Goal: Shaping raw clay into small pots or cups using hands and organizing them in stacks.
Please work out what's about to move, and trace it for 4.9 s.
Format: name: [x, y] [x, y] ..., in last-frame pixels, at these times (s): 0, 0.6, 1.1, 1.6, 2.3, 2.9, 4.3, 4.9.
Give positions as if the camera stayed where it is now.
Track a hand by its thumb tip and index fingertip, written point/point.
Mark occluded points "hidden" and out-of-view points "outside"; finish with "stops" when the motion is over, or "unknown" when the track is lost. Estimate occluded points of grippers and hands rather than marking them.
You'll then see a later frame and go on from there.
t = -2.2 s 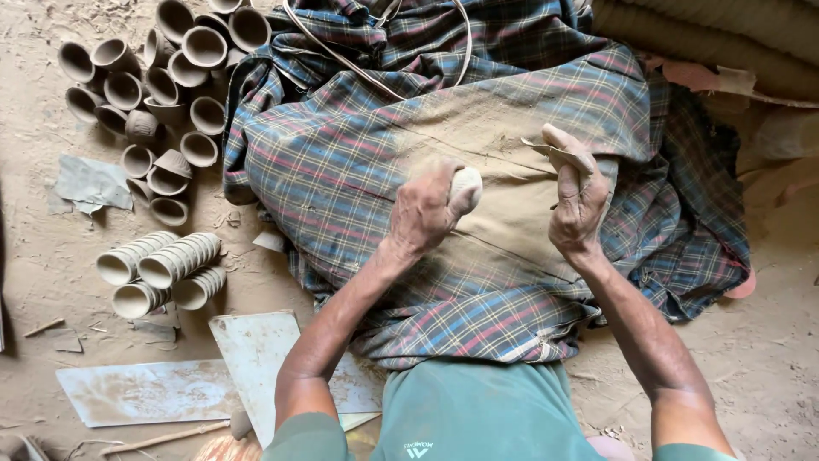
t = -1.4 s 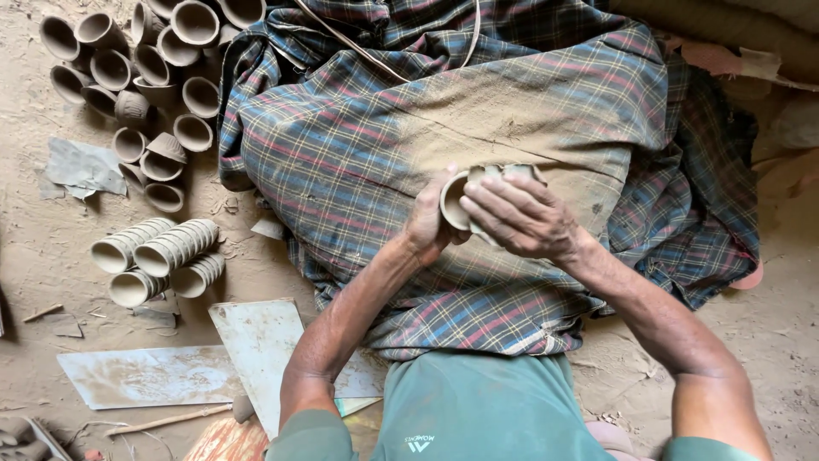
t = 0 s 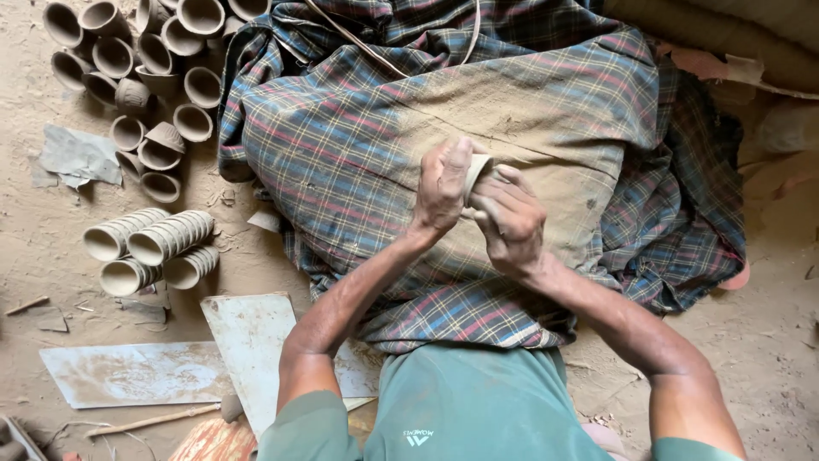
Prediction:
small clay cup: [472, 177] [486, 167] [485, 159] [491, 176] [475, 147] [441, 169] [457, 158] [479, 177]
worn piece of sandpaper: [484, 205] [496, 196] [507, 192] [506, 189] [501, 173] [520, 155] [531, 138] [498, 194]
left hand: [461, 143]/[483, 165] [476, 144]/[492, 147] [472, 134]/[488, 138] [492, 175]/[500, 157] [488, 146]/[472, 131] [424, 133]/[459, 156] [446, 118]/[469, 149] [493, 177]/[486, 146]
right hand: [473, 214]/[464, 203] [482, 190]/[476, 178] [489, 182]/[488, 177] [521, 194]/[497, 199] [533, 145]/[502, 136] [518, 187]/[508, 158] [518, 168]/[513, 138] [522, 162]/[483, 165]

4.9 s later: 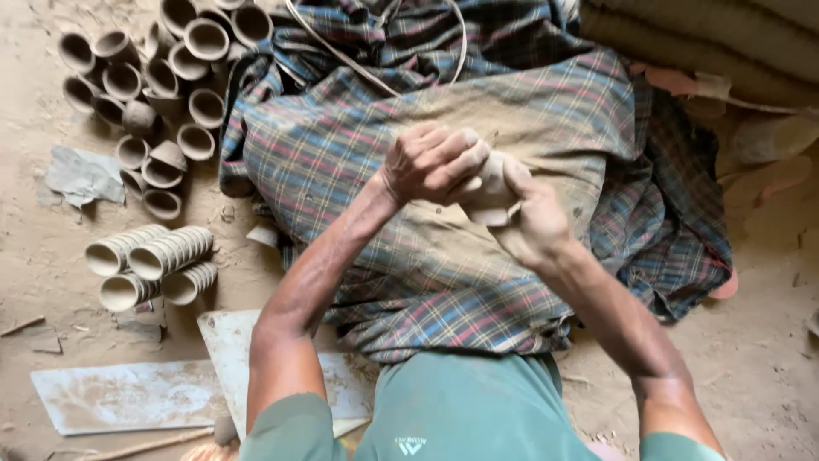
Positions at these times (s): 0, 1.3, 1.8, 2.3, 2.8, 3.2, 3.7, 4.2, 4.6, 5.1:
small clay cup: [476, 172] [335, 146] [268, 235] [294, 236] [405, 216] [415, 208] [416, 191] [415, 170] [435, 152] [197, 217]
worn piece of sandpaper: [494, 190] [528, 148] [513, 138] [497, 156] [510, 170] [463, 196] [454, 187] [504, 155] [462, 182] [511, 135]
left hand: [489, 171]/[483, 142] [294, 121]/[322, 114] [238, 236]/[261, 218] [254, 229]/[308, 209] [386, 184]/[422, 206] [402, 175]/[435, 193] [406, 156]/[436, 178] [396, 131]/[424, 149] [422, 118]/[439, 136] [180, 222]/[178, 189]
right hand: [517, 158]/[479, 162] [548, 129]/[536, 114] [535, 121]/[519, 107] [514, 137]/[498, 130] [514, 169]/[503, 148] [457, 219]/[431, 213] [445, 209]/[424, 197] [510, 166]/[492, 144] [456, 183]/[443, 173] [529, 106]/[511, 100]

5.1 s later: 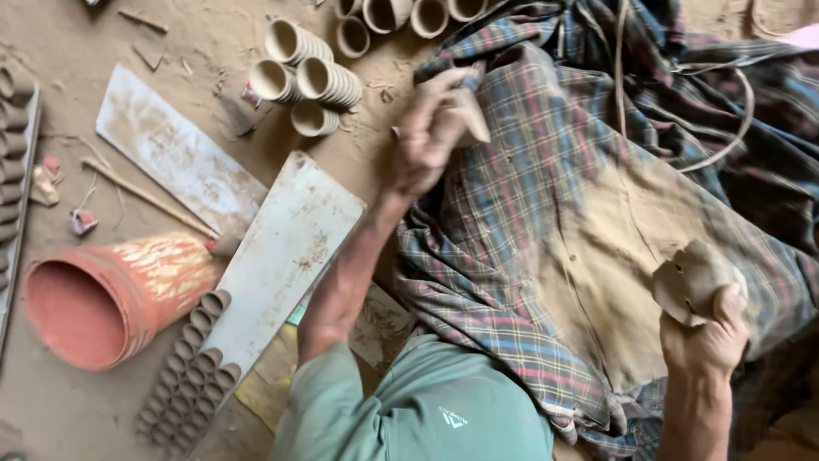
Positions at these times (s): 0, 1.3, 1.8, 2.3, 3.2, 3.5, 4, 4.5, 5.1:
small clay cup: [468, 117] [330, 117] stops
small clay cup: hidden [409, 120] [616, 221] [630, 281] [622, 289] [629, 289] [682, 301] [689, 304] [704, 309]
worn piece of sandpaper: [695, 284] [695, 290] [683, 321] [673, 332] [656, 322] [647, 316] [656, 308] [677, 311] [691, 320]
left hand: [456, 107]/[472, 78] [383, 124]/[398, 123] [565, 249]/[589, 191] [579, 304]/[605, 257] [573, 320]/[612, 267] [599, 315]/[610, 273] [630, 321]/[670, 282] [654, 321]/[673, 278] [672, 319]/[686, 284]
right hand: [744, 284]/[724, 261] [740, 295]/[717, 282] [723, 323]/[701, 296] [712, 339]/[686, 309] [691, 327]/[665, 300] [682, 320]/[657, 295] [667, 318]/[640, 289] [708, 320]/[683, 276] [732, 320]/[703, 265]

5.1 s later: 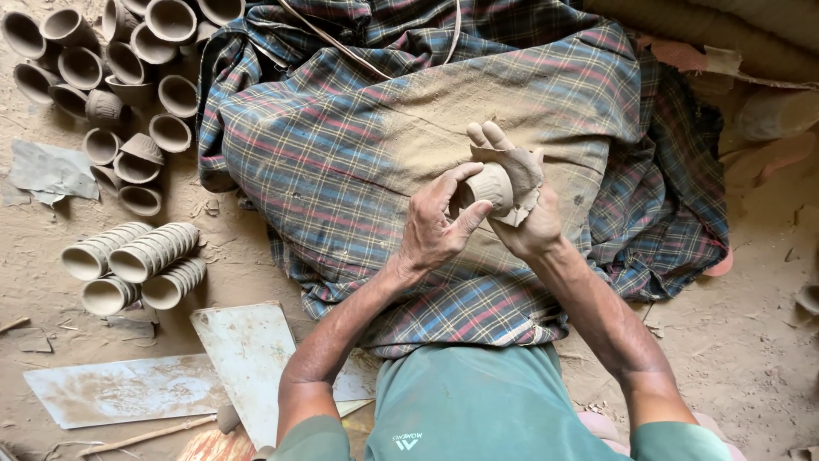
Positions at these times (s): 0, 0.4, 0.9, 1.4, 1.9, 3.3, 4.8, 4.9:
small clay cup: [488, 190] [488, 186] [483, 184] [504, 187] [499, 184] [510, 174] hidden hidden
worn piece of sandpaper: [520, 179] [514, 174] [519, 189] [523, 200] [510, 217] [532, 179] [507, 219] [508, 221]
left hand: [493, 205]/[479, 166] [492, 203]/[480, 162] [480, 198]/[476, 164] [515, 190]/[499, 175] [493, 161]/[513, 140] [518, 211]/[503, 155] [512, 151]/[519, 148] [519, 162]/[517, 151]
right hand: [540, 152]/[487, 127] [507, 190]/[468, 125] [511, 140]/[480, 123] [511, 139]/[482, 151] [501, 185]/[495, 179] [510, 104]/[462, 121] [522, 166]/[504, 147] [507, 185]/[500, 173]

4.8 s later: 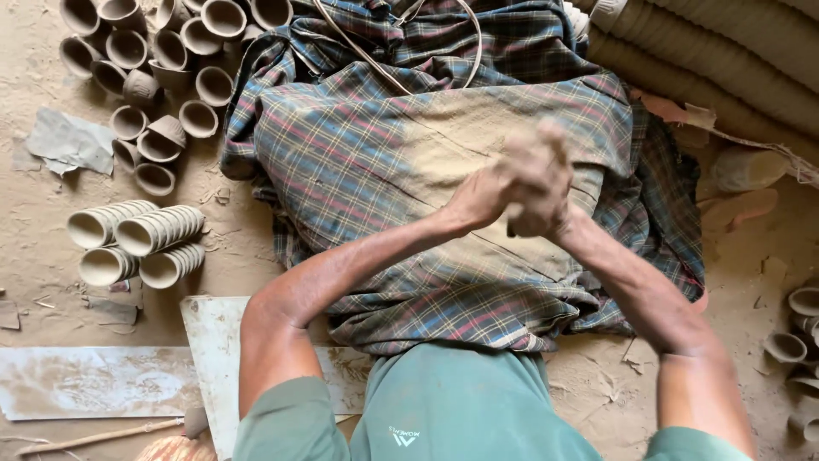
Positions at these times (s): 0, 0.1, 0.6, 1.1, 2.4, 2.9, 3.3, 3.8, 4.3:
small clay cup: hidden hidden [532, 190] hidden [483, 153] [476, 159] [528, 168] [522, 169] [527, 175]
worn piece of sandpaper: [520, 215] [520, 220] [547, 199] [526, 222] [551, 185] [540, 183] [553, 178] [548, 174] [546, 175]
left hand: [518, 174]/[523, 174] [526, 181]/[522, 175] [536, 224]/[526, 176] [531, 182]/[524, 184] [465, 121]/[485, 152] [454, 125]/[488, 157] [534, 187]/[524, 145] [523, 177]/[512, 147] [530, 193]/[520, 154]
right hand: [538, 166]/[520, 153] [522, 185]/[514, 178] [534, 131]/[513, 145] [516, 189]/[518, 187] [549, 135]/[532, 142] [536, 135]/[529, 148] [546, 122]/[522, 119] [570, 134]/[534, 148] [556, 156]/[545, 110]

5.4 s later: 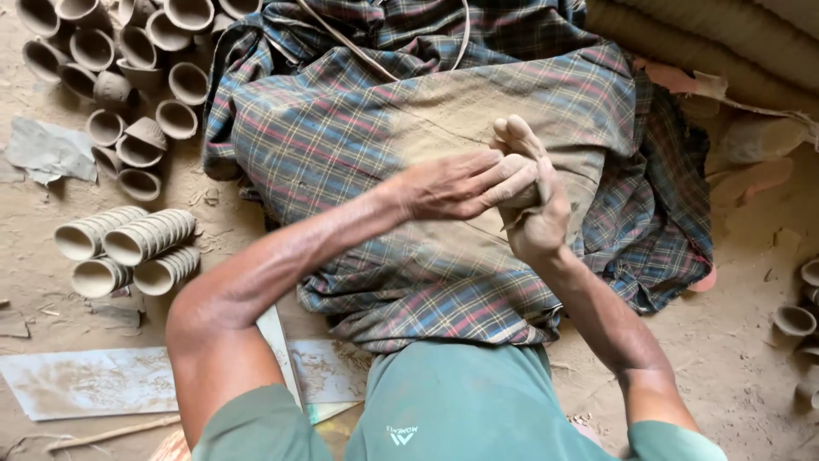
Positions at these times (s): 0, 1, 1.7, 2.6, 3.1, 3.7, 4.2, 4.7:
small clay cup: [520, 182] [531, 183] [537, 188] [531, 181] [523, 180] [532, 183] stops
worn piece of sandpaper: [537, 195] [547, 190] [555, 193] [544, 201] [549, 189] [548, 190] [562, 186] [557, 194]
left hand: [494, 187]/[535, 167] [527, 213]/[529, 155] [538, 215]/[536, 160] [507, 191]/[539, 164] [529, 196]/[522, 147] [508, 198]/[541, 169] [535, 213]/[533, 155] [521, 197]/[539, 158]
right hand: [551, 155]/[518, 118] [558, 173]/[551, 115] [564, 183]/[560, 120] [567, 160]/[541, 115] [569, 162]/[547, 112] [561, 166]/[536, 120] [573, 181]/[565, 122] [566, 161]/[543, 113]

